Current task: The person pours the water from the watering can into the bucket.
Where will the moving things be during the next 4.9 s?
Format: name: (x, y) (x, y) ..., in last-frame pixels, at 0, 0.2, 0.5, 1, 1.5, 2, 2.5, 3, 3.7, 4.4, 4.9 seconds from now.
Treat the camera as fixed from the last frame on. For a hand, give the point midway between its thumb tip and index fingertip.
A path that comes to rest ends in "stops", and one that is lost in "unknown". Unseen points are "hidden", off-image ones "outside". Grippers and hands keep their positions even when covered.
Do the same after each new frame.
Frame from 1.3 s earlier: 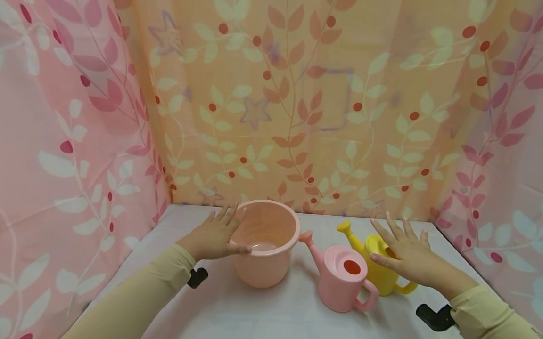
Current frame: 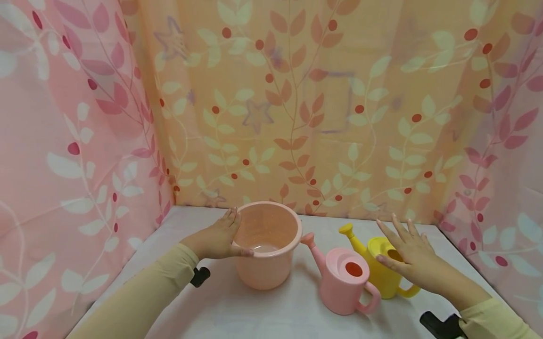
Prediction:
right hand: (378, 239) (377, 241) (375, 247) (375, 251) (376, 266) (372, 279) (370, 290) (369, 296) (370, 292) (368, 279) (375, 277)

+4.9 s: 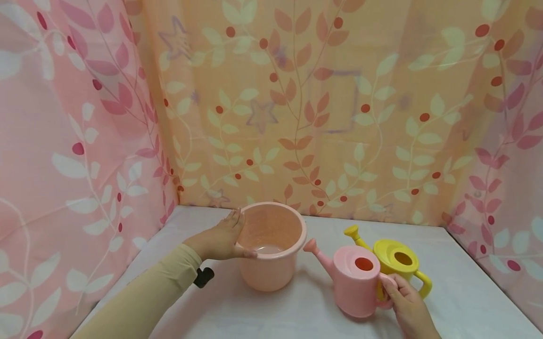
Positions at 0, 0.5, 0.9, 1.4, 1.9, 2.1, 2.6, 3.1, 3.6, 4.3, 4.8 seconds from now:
pink watering can: (355, 282) (361, 273) (363, 263) (362, 249) (352, 232) (346, 225) (339, 217) (336, 212) (334, 211) stops
right hand: (381, 281) (388, 275) (390, 263) (390, 247) (380, 228) (375, 220) (367, 209) (359, 202) (355, 199) (350, 195) (347, 194)

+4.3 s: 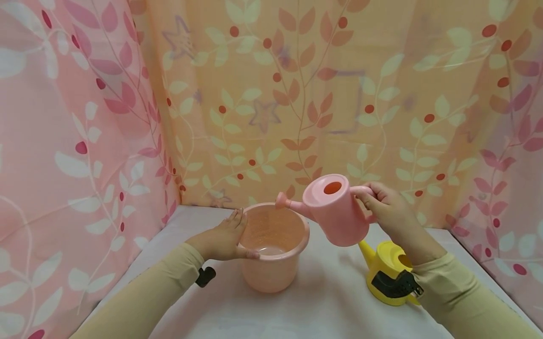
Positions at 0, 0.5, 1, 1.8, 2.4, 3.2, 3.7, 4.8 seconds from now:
right hand: (354, 196) (351, 195) (350, 192) (346, 194) (346, 192) (345, 192) (345, 192) (342, 196)

